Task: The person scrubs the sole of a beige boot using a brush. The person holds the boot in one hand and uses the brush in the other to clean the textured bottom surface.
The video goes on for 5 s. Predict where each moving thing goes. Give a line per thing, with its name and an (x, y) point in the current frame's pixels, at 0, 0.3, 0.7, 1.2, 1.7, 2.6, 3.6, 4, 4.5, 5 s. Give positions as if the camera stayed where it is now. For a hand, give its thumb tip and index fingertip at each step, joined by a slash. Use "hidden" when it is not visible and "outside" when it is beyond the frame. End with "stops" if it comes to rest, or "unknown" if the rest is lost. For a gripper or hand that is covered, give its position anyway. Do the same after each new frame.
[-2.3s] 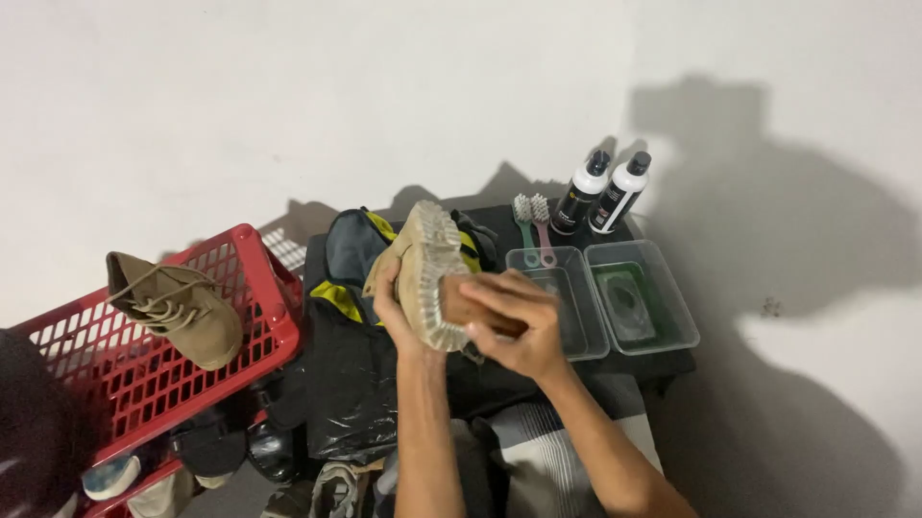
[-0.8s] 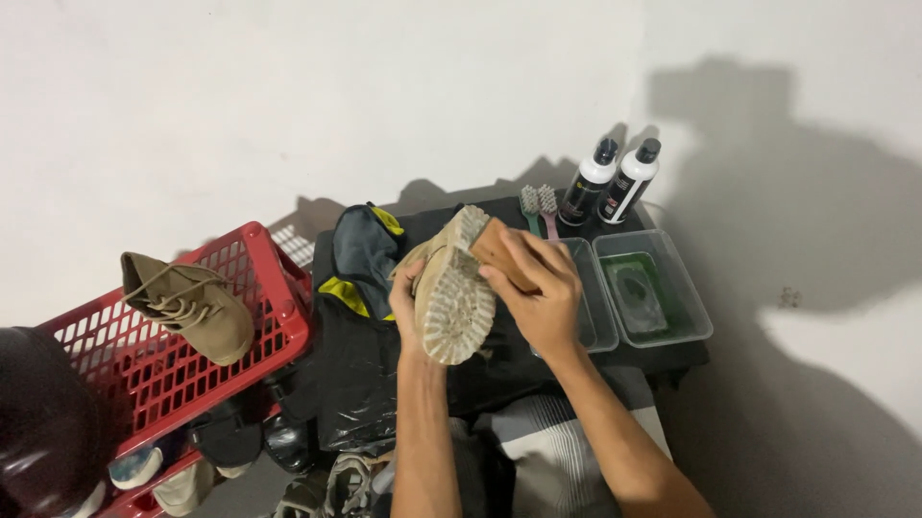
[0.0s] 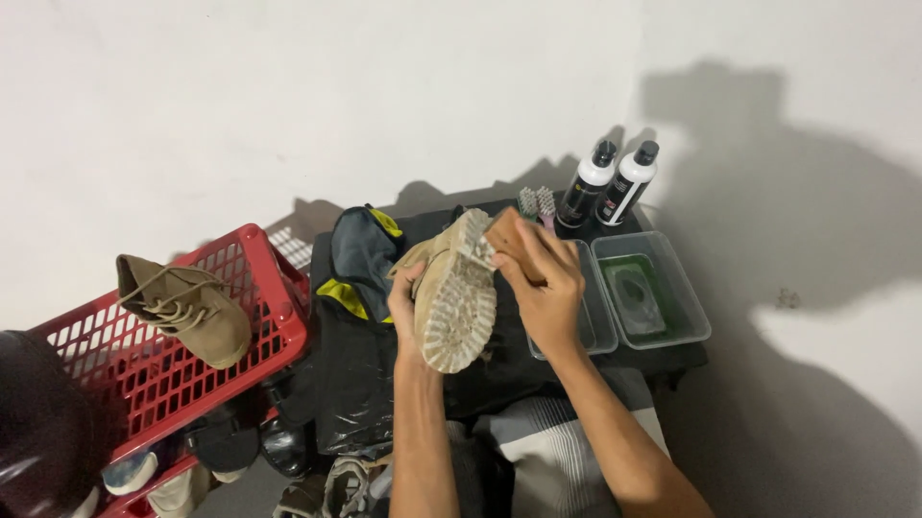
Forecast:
beige lace-up boot: (449, 291) (445, 287) (463, 297) (462, 287) (419, 275) (404, 274) (397, 276) (404, 277) (460, 295) (463, 297)
wooden scrub brush: (514, 245) (490, 266) (524, 237) (506, 257) (479, 301) (466, 295) (469, 310) (470, 309) (528, 241) (525, 234)
left hand: (431, 258)/(450, 252) (425, 262)/(445, 255) (443, 264)/(461, 260) (442, 262)/(462, 255) (387, 266)/(403, 252) (383, 265)/(391, 252) (373, 265)/(381, 270) (371, 278)/(386, 263) (440, 263)/(458, 256) (447, 262)/(465, 260)
right hand: (498, 249)/(520, 212) (473, 272)/(485, 237) (515, 243)/(525, 213) (493, 260)/(505, 229) (460, 324)/(462, 285) (446, 311)/(456, 270) (450, 330)/(455, 297) (449, 330)/(454, 295) (513, 247)/(538, 215) (522, 240)/(537, 206)

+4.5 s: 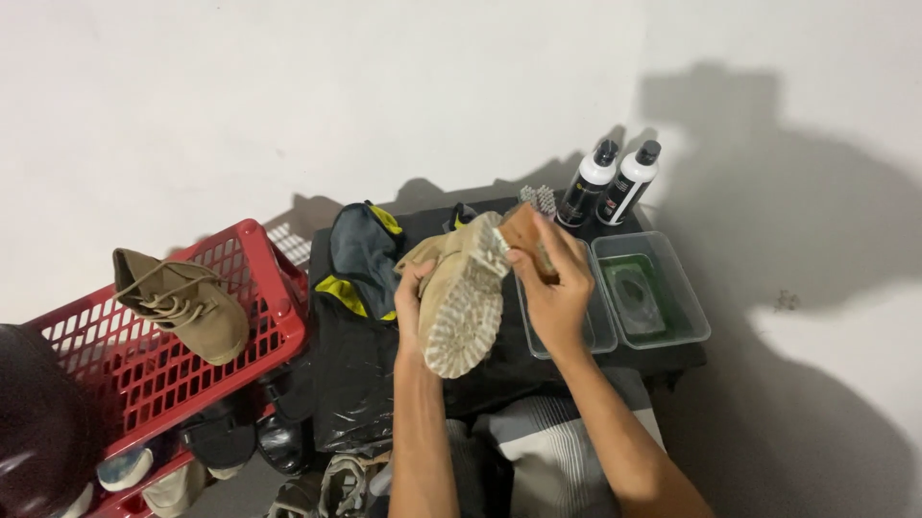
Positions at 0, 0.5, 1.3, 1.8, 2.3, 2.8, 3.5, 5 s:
beige lace-up boot: (460, 294) (463, 295) (450, 293) (439, 291) (411, 307) (407, 310) (387, 292) (455, 294)
wooden scrub brush: (529, 239) (526, 232) (519, 236) (510, 249) (473, 294) (476, 262) (457, 342) (525, 238)
left hand: (440, 261)/(457, 254) (447, 260)/(465, 258) (445, 241)/(426, 258) (437, 274)/(431, 306) (405, 280)/(397, 322) (408, 280)/(396, 321) (378, 270)/(373, 306) (430, 258)/(457, 260)
right hand: (514, 245)/(540, 213) (523, 238)/(538, 204) (504, 243)/(524, 208) (490, 263)/(504, 227) (448, 312)/(447, 277) (459, 273)/(459, 239) (438, 362)/(429, 328) (518, 247)/(534, 216)

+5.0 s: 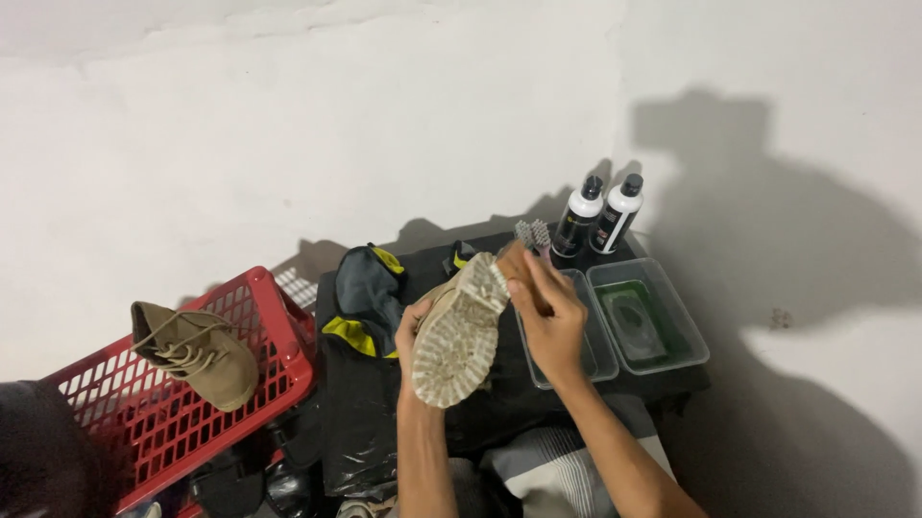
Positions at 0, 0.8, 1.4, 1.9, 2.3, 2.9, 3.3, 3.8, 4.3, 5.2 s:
beige lace-up boot: (458, 329) (445, 313) (444, 322) (455, 323) (453, 322) (472, 332) (456, 343) (427, 317) (421, 319) (414, 311)
wooden scrub brush: (520, 273) (528, 272) (528, 269) (525, 287) (528, 271) (555, 252) (542, 268) (489, 302) (476, 316) (454, 351)
left hand: (432, 296)/(458, 297) (446, 323)/(469, 321) (455, 322)/(467, 333) (467, 325)/(483, 334) (470, 322)/(482, 334) (477, 320)/(486, 350) (433, 310)/(446, 335) (436, 296)/(458, 310) (430, 297)/(456, 302) (409, 306)/(439, 300)
right hand: (513, 283)/(527, 252) (523, 281)/(538, 250) (515, 278)/(533, 245) (511, 299)/(528, 265) (518, 281)/(532, 250) (568, 262)/(559, 235) (553, 276)/(549, 254) (481, 314)/(491, 281) (469, 322)/(474, 287) (439, 367)/(436, 329)

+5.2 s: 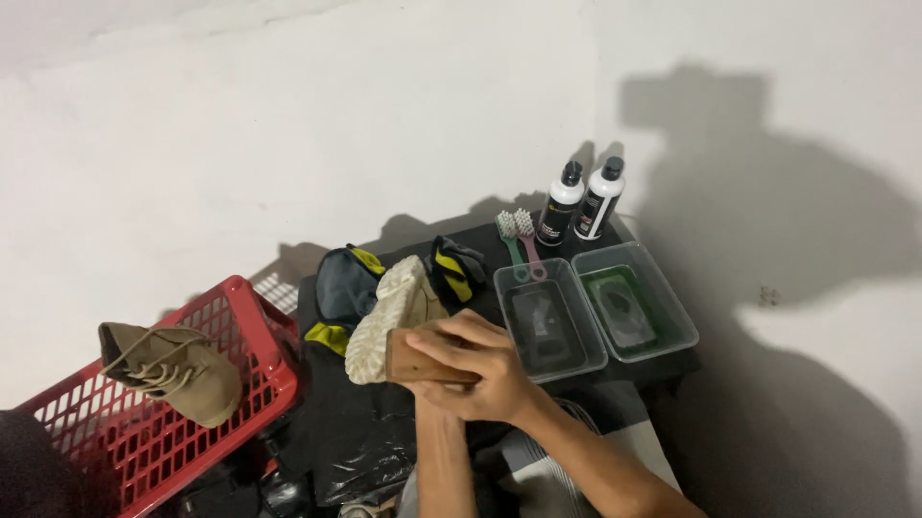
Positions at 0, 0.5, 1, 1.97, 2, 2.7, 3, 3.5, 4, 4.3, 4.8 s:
beige lace-up boot: (392, 314) (379, 319) (376, 319) (425, 335) (425, 338) (449, 345) (424, 368) (436, 374) (430, 380) stops
wooden scrub brush: (428, 358) (428, 318) (445, 298) (465, 300) (464, 305) (493, 279) (468, 299) (480, 292) (467, 319) (468, 312) (475, 421)
left hand: (387, 308)/(418, 301) (365, 322)/(396, 311) (370, 331)/(399, 320) (407, 310)/(427, 301) (406, 313)/(427, 304) (433, 312)/(453, 312) (398, 345)/(408, 341) (410, 354)/(416, 340) (399, 361)/(414, 343) (398, 367)/(417, 342) (397, 374)/(412, 349)
right hand: (414, 375)/(408, 337) (417, 332)/(423, 289) (431, 308)/(450, 264) (454, 307)/(466, 267) (452, 314)/(464, 272) (487, 286)/(497, 252) (470, 305)/(473, 269) (471, 298)/(484, 265) (460, 327)/(469, 296) (463, 315)/(469, 284) (464, 442)/(468, 394)

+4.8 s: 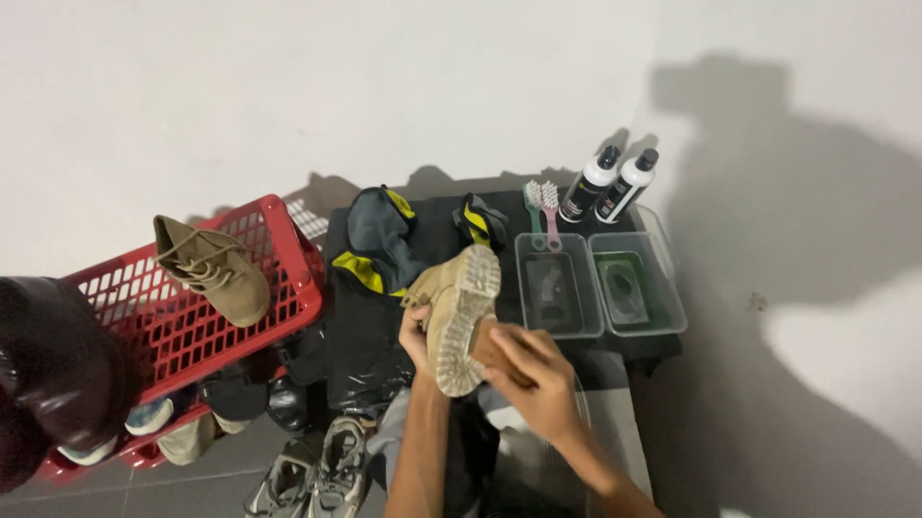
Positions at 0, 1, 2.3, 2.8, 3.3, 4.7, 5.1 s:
beige lace-up boot: (454, 315) (457, 325) (460, 326) (446, 318) (441, 271) (454, 257) (457, 256)
wooden scrub brush: (498, 353) (491, 262) (501, 256) (482, 246) (482, 215) (497, 200) (502, 209)
left hand: (427, 306)/(442, 287) (433, 292)/(444, 281) (435, 307)/(448, 284) (419, 293)/(436, 275) (419, 239)/(441, 235) (428, 235)/(442, 223) (434, 232)/(446, 218)
right hand: (485, 368)/(497, 330) (484, 265)/(492, 231) (490, 271)/(504, 235) (470, 267)/(472, 230) (462, 230)/(473, 195) (488, 216)/(501, 184) (488, 222)/(507, 189)

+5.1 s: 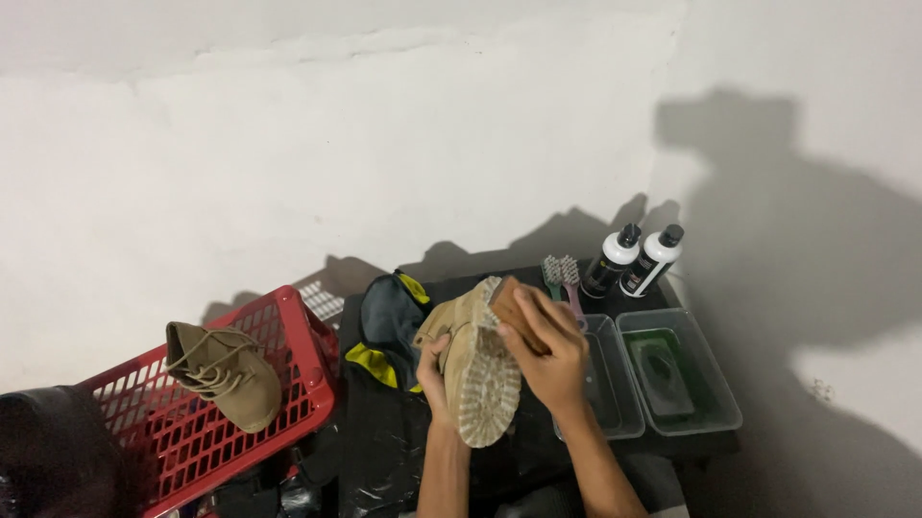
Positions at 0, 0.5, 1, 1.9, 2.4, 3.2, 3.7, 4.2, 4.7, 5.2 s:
beige lace-up boot: (474, 360) (462, 365) (470, 360) (465, 369) (478, 361) (494, 356) (501, 357) (495, 357) (469, 349) (466, 334)
wooden scrub brush: (519, 314) (511, 325) (524, 311) (519, 327) (525, 313) (543, 315) (565, 294) (554, 301) (519, 332) (532, 326)
left hand: (448, 336)/(460, 317) (442, 335)/(455, 320) (448, 338)/(459, 324) (442, 339)/(453, 327) (455, 334)/(463, 319) (475, 329)/(481, 316) (484, 332)/(494, 321) (474, 330)/(485, 318) (441, 333)/(452, 314) (468, 318)/(439, 306)
right hand: (505, 328)/(522, 294) (493, 336)/(508, 304) (507, 319)/(520, 288) (500, 337)/(515, 303) (506, 320)/(524, 291) (525, 318)/(541, 289) (552, 293)/(571, 270) (543, 307)/(561, 282) (501, 340)/(517, 311) (510, 322)/(519, 298)

